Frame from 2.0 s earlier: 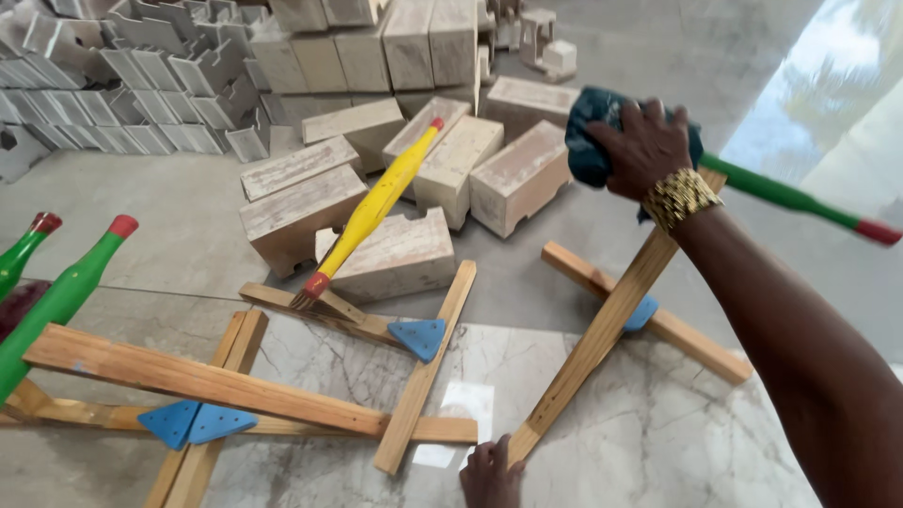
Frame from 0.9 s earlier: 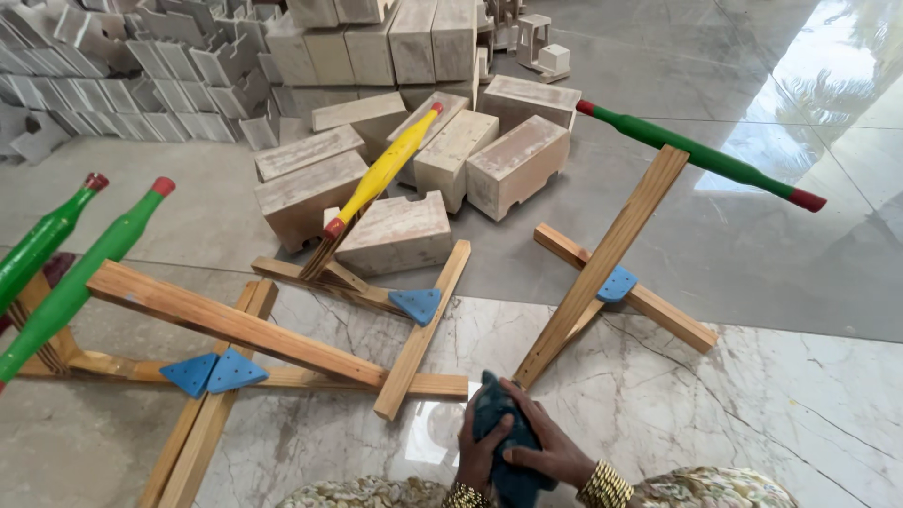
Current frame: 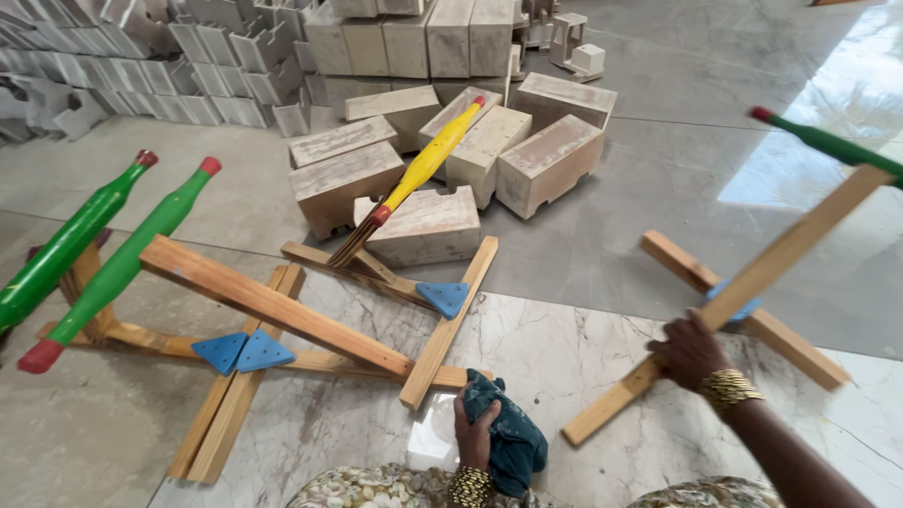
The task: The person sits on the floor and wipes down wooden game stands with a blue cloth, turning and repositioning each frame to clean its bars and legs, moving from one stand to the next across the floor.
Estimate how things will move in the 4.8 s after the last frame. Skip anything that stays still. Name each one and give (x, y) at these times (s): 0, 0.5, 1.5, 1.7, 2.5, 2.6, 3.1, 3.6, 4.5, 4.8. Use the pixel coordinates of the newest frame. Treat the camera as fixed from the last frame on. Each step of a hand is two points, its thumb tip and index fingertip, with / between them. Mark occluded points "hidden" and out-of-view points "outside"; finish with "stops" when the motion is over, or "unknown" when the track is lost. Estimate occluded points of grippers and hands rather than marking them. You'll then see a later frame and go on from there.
dark blue cloth: (508, 435) (543, 437) (574, 421) (600, 403) (649, 381) (656, 386) (652, 381) (497, 412) (608, 381) (537, 403)
wooden stand with green handle and rounded blue plate: (736, 299) (876, 335) stops
wooden stand with yellow handle: (388, 247) (388, 247) (392, 259) (418, 277) (594, 326) (603, 328) (580, 288) (583, 295) (572, 289) (582, 286)
left hand: (500, 389)/(474, 364) (537, 395)/(523, 368) (452, 373)/(421, 370) (467, 397)/(435, 385) (507, 475)/(497, 464) (522, 477)/(511, 459) (511, 428)/(500, 400) (467, 424)/(467, 393) (479, 438)/(484, 404) (491, 433)/(491, 406)
right hand: (649, 372)/(639, 342) (570, 448)/(573, 390) (569, 429)/(584, 381) (593, 406)/(621, 373) (647, 387)/(691, 355) (651, 390)/(695, 360) (657, 408)/(681, 362) (505, 451)/(481, 416) (598, 414)/(602, 369) (557, 428)/(531, 388)

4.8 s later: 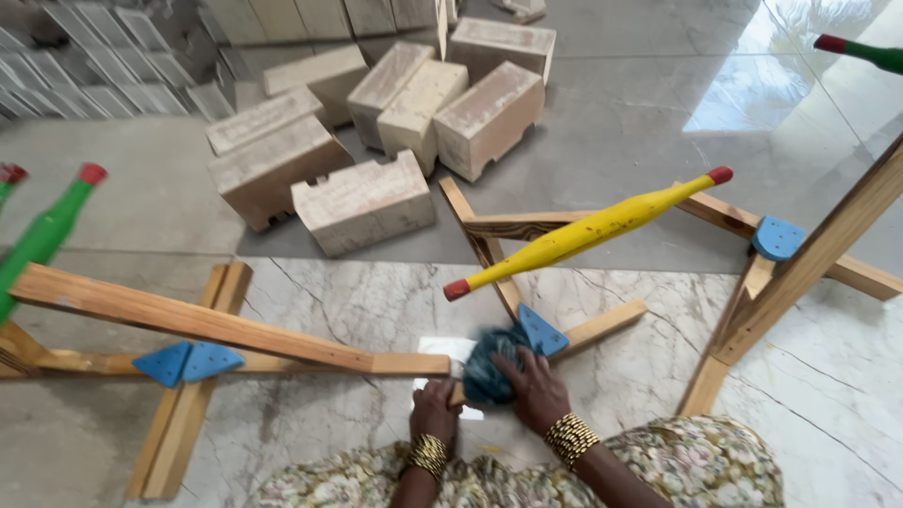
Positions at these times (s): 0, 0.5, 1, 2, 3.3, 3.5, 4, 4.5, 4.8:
dark blue cloth: (495, 367) (620, 330) (485, 369) (612, 349) (516, 381) (629, 272) (660, 269) (540, 260) (493, 243)
wooden stand with yellow handle: (533, 243) (536, 241) (533, 242) (558, 258) (504, 259) (507, 259) (493, 267) (486, 253) (474, 258)
left hand: (457, 400)/(455, 374) (462, 405)/(462, 371) (462, 401)/(457, 372) (461, 402)/(468, 374) (471, 377)/(444, 355) (486, 397)/(440, 355) (481, 396)/(441, 350) (489, 384)/(442, 336) (492, 386)/(442, 334)
right hand: (517, 388)/(487, 353) (624, 335)/(615, 307) (511, 372)/(479, 351) (621, 356)/(621, 330) (504, 376)/(521, 339) (634, 296)/(663, 243) (659, 271)/(652, 245) (568, 286)/(540, 233) (524, 275)/(495, 219)

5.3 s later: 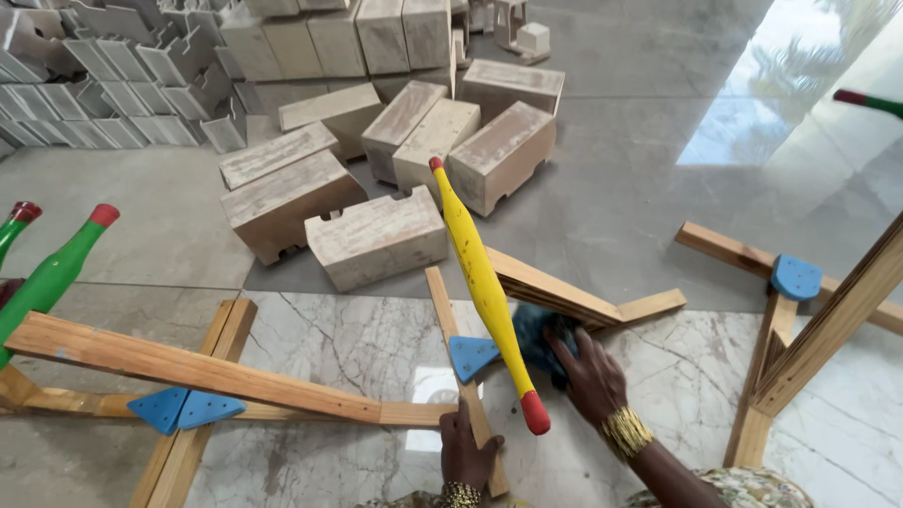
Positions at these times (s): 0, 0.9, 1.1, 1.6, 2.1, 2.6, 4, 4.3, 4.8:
dark blue cloth: (543, 339) (476, 374) (475, 429) (619, 406) (629, 375) (574, 379) (614, 334) (638, 392) (617, 409)
wooden stand with yellow handle: (529, 285) (538, 289) (538, 285) (528, 285) (605, 280) (638, 274) (687, 250) (708, 239) (708, 239)
wooden stand with light green handle: (190, 371) (190, 371) (190, 371) (190, 371) (190, 371) (190, 371) (190, 371) (190, 371) (281, 356)
left hand: (506, 438)/(458, 389) (423, 392)/(435, 383) (427, 394)/(432, 393) (492, 439)/(460, 421) (618, 467)/(600, 427) (530, 430)/(521, 416) (477, 426)/(460, 412) (331, 395)/(280, 419) (408, 388)/(383, 349)
right hand: (571, 368)/(549, 321) (502, 397)/(466, 360) (493, 457)/(459, 440) (637, 419)/(609, 375) (650, 406)/(640, 358) (590, 405)/(561, 372) (624, 342)/(607, 319) (664, 405)/(635, 366) (643, 425)/(610, 388)

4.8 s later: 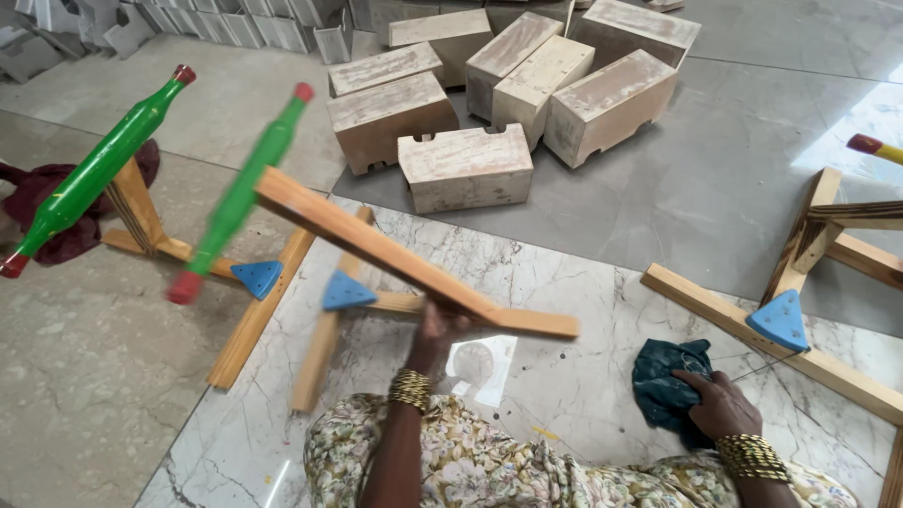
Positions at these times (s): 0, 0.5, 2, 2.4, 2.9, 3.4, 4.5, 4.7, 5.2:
dark blue cloth: (670, 385) (659, 386) (650, 373) (645, 385) (474, 360) (565, 382) (732, 385) (665, 373) (647, 426)
wooden stand with light green handle: (374, 250) (436, 254) (495, 213) (600, 262) (623, 267) (630, 263) (625, 259) (613, 253) (561, 259)
left hand: (475, 309)/(454, 272) (381, 325)/(349, 323) (530, 350)/(459, 334) (520, 340)/(521, 336) (445, 307)/(473, 324) (523, 337)/(503, 322) (543, 363)/(502, 305) (533, 358)/(494, 302) (409, 285)/(444, 235)
right hand: (694, 406)/(667, 364) (682, 409)/(659, 366) (675, 396)/(657, 349) (675, 412)/(659, 369) (487, 381)/(460, 342) (585, 385)/(563, 357) (726, 422)/(725, 372) (664, 403)/(652, 361) (680, 490)/(670, 454)

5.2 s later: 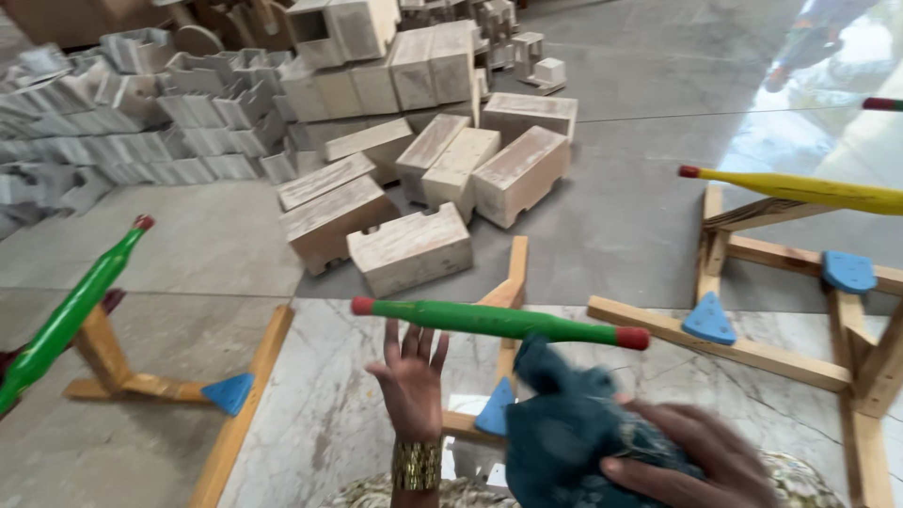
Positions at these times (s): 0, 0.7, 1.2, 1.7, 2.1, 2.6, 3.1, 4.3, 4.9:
dark blue cloth: (586, 437) (458, 379) (590, 332) (507, 276) (525, 289) (541, 366) (531, 360) (507, 437) (570, 419)
wooden stand with light green handle: (497, 310) (498, 313) (493, 322) (497, 333) (501, 334) (501, 314) (510, 314) (546, 285) (602, 263)
left hand: (368, 365)/(394, 313) (348, 344)/(370, 313) (531, 392)/(489, 364) (528, 387)/(496, 359) (527, 381)/(500, 357) (491, 374)/(464, 359) (480, 382)/(463, 379) (501, 409)/(498, 401) (561, 388)/(568, 386)
right hand: (628, 490)/(605, 456) (462, 425)/(432, 405) (605, 355)/(599, 310) (513, 272)/(495, 268) (533, 303)/(511, 274) (545, 342)/(534, 317) (527, 340)/(512, 301) (576, 417)/(579, 389) (633, 409)/(635, 377)

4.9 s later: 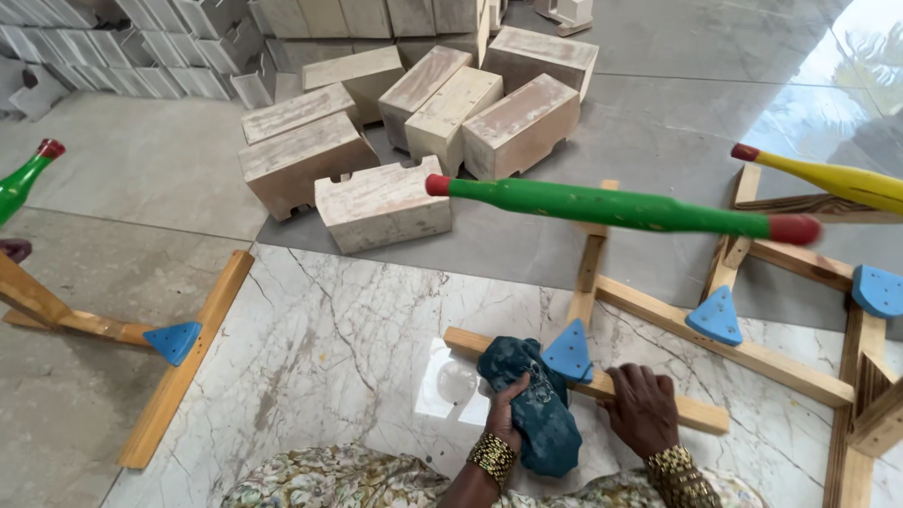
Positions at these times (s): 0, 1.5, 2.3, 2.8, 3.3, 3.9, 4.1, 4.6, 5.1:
dark blue cloth: (532, 402) (534, 438) (538, 435) (538, 433) (570, 404) (556, 402) (553, 402) (551, 403) (519, 428)
wooden stand with light green handle: (593, 247) (743, 197) stops
wooden stand with glossy dark green handle: (31, 294) (31, 294) (53, 280) (257, 323) (347, 342) (327, 378) (320, 391) (329, 405) (396, 408)
left hand: (528, 371)/(536, 368) (502, 388)/(516, 383) (112, 267)/(56, 234) (225, 325)/(186, 300) (334, 361)/(305, 328) (272, 482)/(270, 459) (275, 468)/(248, 441) outside outside/(320, 465)
right hand: (600, 401)/(607, 368) (526, 438)/(517, 394) (539, 439)/(537, 396) (533, 429)/(532, 386) (575, 391)/(598, 357) (557, 389)/(579, 354) (555, 388)/(574, 352) (552, 390)/(570, 353) (520, 452)/(517, 402)

